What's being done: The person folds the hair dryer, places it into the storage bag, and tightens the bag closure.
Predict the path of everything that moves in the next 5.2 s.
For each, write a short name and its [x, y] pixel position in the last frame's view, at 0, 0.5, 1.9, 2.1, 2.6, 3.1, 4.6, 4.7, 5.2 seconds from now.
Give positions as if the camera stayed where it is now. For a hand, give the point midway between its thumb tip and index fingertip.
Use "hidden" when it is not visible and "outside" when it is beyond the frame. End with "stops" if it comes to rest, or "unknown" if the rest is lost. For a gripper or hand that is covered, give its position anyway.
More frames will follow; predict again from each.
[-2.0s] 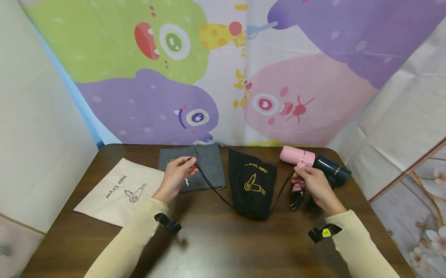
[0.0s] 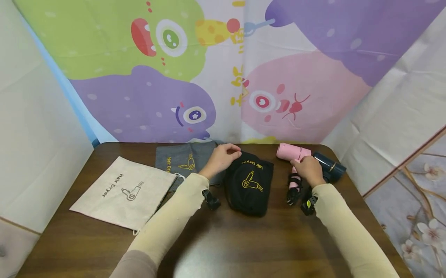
pink hair dryer: [295, 155] [295, 155] [275, 149] [271, 150] [264, 150] [257, 151] [217, 151] [217, 152] [215, 165]
left hand: [237, 151] [250, 153] [249, 151] [249, 149] [245, 148] [239, 150] [200, 153] [201, 154] [207, 164]
right hand: [289, 164] [285, 169] [278, 164] [275, 164] [271, 166] [267, 167] [248, 170] [248, 171] [247, 176]

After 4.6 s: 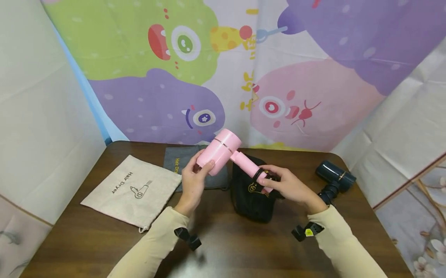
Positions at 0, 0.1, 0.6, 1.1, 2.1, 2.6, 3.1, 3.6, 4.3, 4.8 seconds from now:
pink hair dryer: [225, 154] [225, 154] [223, 167] [220, 165] [218, 163] [219, 163] [224, 160] [228, 159] [237, 160] [240, 161]
left hand: [208, 155] [209, 156] [214, 166] [215, 165] [217, 161] [217, 159] [220, 161] [223, 159] [230, 161] [228, 163]
right hand: [255, 174] [255, 175] [254, 180] [240, 179] [234, 174] [236, 174] [242, 171] [247, 168] [255, 167] [257, 168]

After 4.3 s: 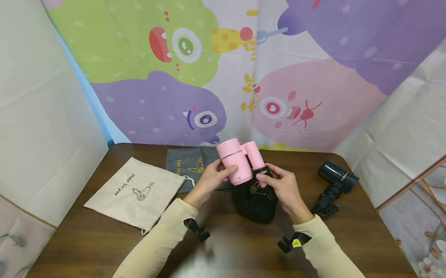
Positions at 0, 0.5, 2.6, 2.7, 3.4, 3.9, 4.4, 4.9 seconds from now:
pink hair dryer: [239, 161] [242, 162] [253, 163] [252, 164] [250, 170] [248, 173] [241, 178] [225, 190]
gray drawstring bag: [195, 167] [195, 167] [196, 187] [195, 187] [196, 183] [196, 182] [193, 182] [192, 180]
left hand: [231, 162] [230, 164] [184, 207] [195, 205] [205, 200] [202, 186] [199, 180] [198, 175]
right hand: [256, 168] [258, 168] [268, 170] [268, 171] [266, 175] [265, 177] [257, 180] [242, 189]

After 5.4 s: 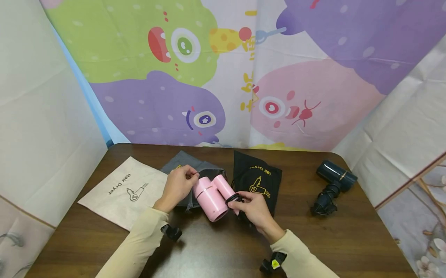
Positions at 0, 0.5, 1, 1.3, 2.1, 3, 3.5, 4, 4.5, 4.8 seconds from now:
pink hair dryer: [214, 197] [209, 202] [207, 202] [206, 208] [205, 206] [218, 207] [220, 203] [214, 208] [216, 196] [213, 206]
gray drawstring bag: [191, 178] [195, 176] [197, 175] [200, 177] [201, 177] [204, 174] [203, 169] [195, 175] [197, 165] [190, 173]
left hand: [197, 173] [202, 177] [202, 183] [206, 194] [207, 190] [211, 194] [211, 192] [210, 195] [207, 189] [211, 192]
right hand: [229, 196] [221, 198] [218, 196] [218, 197] [217, 200] [215, 197] [217, 194] [209, 199] [210, 190] [208, 196]

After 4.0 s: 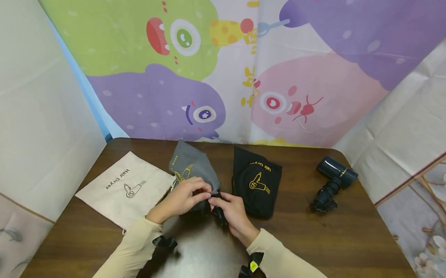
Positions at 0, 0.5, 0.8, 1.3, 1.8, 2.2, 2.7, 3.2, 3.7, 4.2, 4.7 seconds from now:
pink hair dryer: [214, 204] [215, 193] [212, 202] [212, 191] [216, 201] [206, 208] [194, 209] [193, 201] [185, 194] [181, 191] [175, 179]
gray drawstring bag: [194, 171] [197, 161] [189, 169] [187, 165] [189, 169] [181, 194] [174, 189] [173, 190] [170, 187] [174, 184] [177, 186]
left hand: [209, 192] [207, 185] [211, 189] [208, 179] [207, 189] [200, 190] [190, 192] [176, 212] [181, 212] [170, 201] [139, 174]
right hand: [209, 195] [209, 187] [208, 192] [208, 185] [211, 192] [201, 199] [196, 191] [197, 190] [190, 185] [193, 178] [212, 163]

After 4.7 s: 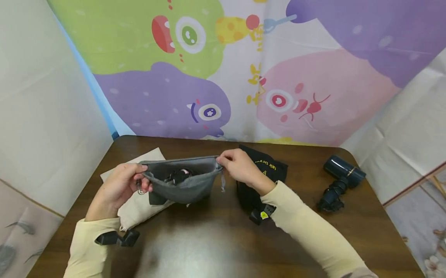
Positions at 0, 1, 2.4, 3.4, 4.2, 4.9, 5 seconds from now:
gray drawstring bag: [181, 184] [204, 183] [209, 188] [214, 186] [223, 191] [214, 174] [212, 170]
left hand: [145, 172] [163, 166] [118, 165] [124, 160] [106, 143] [94, 115] [96, 112]
right hand: [217, 161] [238, 158] [295, 162] [306, 143] [328, 143] [311, 112] [305, 107]

